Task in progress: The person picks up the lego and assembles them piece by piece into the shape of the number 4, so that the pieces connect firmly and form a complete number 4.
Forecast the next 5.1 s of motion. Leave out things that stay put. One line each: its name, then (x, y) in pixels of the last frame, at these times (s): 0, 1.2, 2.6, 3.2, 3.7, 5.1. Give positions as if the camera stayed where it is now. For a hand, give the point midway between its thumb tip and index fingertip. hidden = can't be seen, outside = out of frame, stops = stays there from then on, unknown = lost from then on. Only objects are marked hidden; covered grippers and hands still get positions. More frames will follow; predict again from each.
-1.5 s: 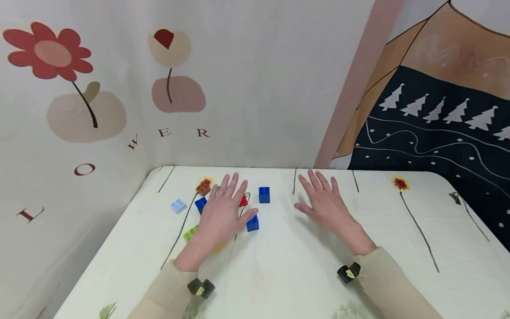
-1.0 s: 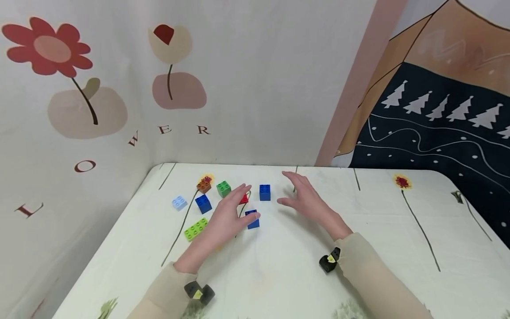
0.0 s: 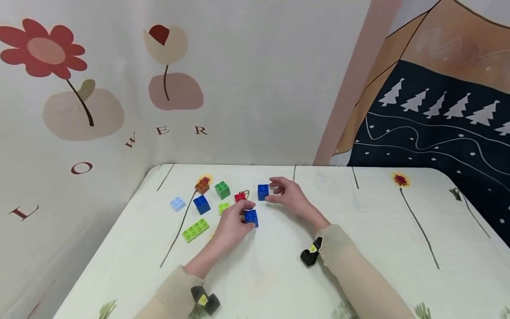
dark blue square lego brick: (263, 192) (270, 194) (289, 220) (289, 221) (287, 225) (288, 226)
dark blue square lego brick: (251, 218) (252, 219) (266, 214) (277, 209) (286, 212) (289, 211)
left hand: (248, 215) (247, 217) (261, 213) (272, 208) (281, 212) (284, 212)
right hand: (260, 189) (265, 194) (285, 222) stops

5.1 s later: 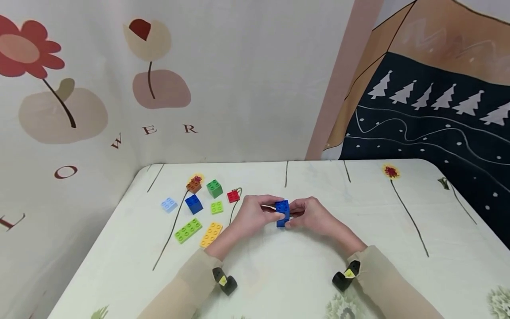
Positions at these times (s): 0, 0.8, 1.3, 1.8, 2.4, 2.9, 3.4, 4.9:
left hand: (278, 209) (277, 209) (278, 209) (266, 206) (221, 212) (204, 231) (203, 234) (207, 236)

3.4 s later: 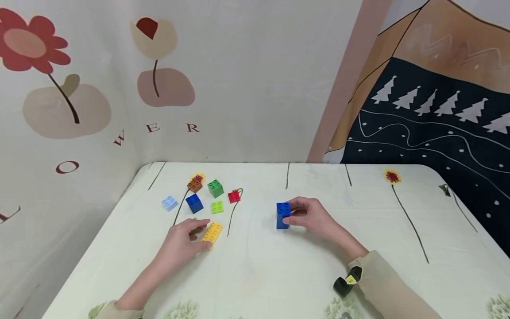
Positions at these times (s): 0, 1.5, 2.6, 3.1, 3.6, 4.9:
long yellow lego plate: (213, 233) (213, 235) (247, 212) (264, 206) (274, 204) (279, 205)
left hand: (203, 233) (207, 236) (241, 214) (260, 207) (270, 206) (274, 207)

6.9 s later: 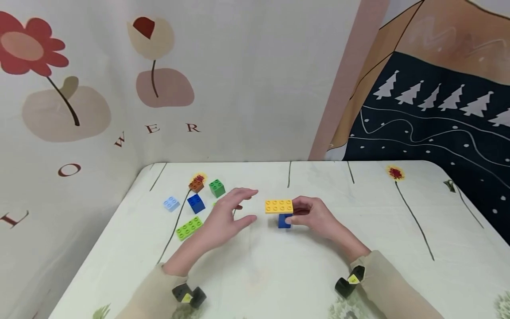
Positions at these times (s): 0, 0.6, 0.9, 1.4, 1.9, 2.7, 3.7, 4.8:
long lime green lego plate: (189, 229) (189, 229) (189, 229) (189, 227) (189, 226) (213, 223) (256, 201) (265, 201)
left hand: (250, 205) (200, 208) (186, 216) (183, 225) (183, 227) (207, 225) (250, 204) (260, 203)

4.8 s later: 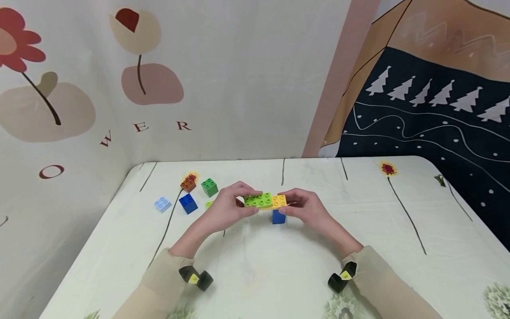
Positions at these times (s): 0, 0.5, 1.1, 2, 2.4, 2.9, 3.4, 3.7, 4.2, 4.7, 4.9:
small lime green square lego plate: (209, 205) (209, 205) (209, 205) (209, 205) (209, 205) (209, 205) (211, 207) (215, 206) (221, 207) (223, 210) (225, 213)
left hand: (254, 202) (255, 200) (255, 201) (252, 200) (223, 196) (208, 203) (208, 205) (210, 206) (214, 206) (215, 211) (218, 214)

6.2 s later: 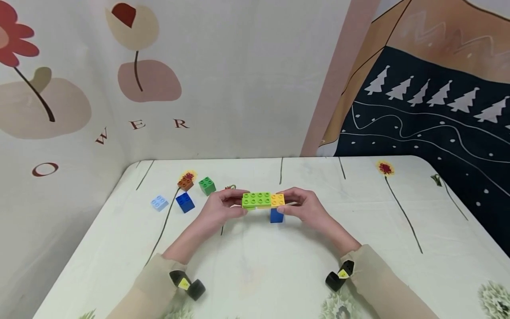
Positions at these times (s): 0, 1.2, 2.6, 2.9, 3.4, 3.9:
left hand: (240, 203) (246, 196) stops

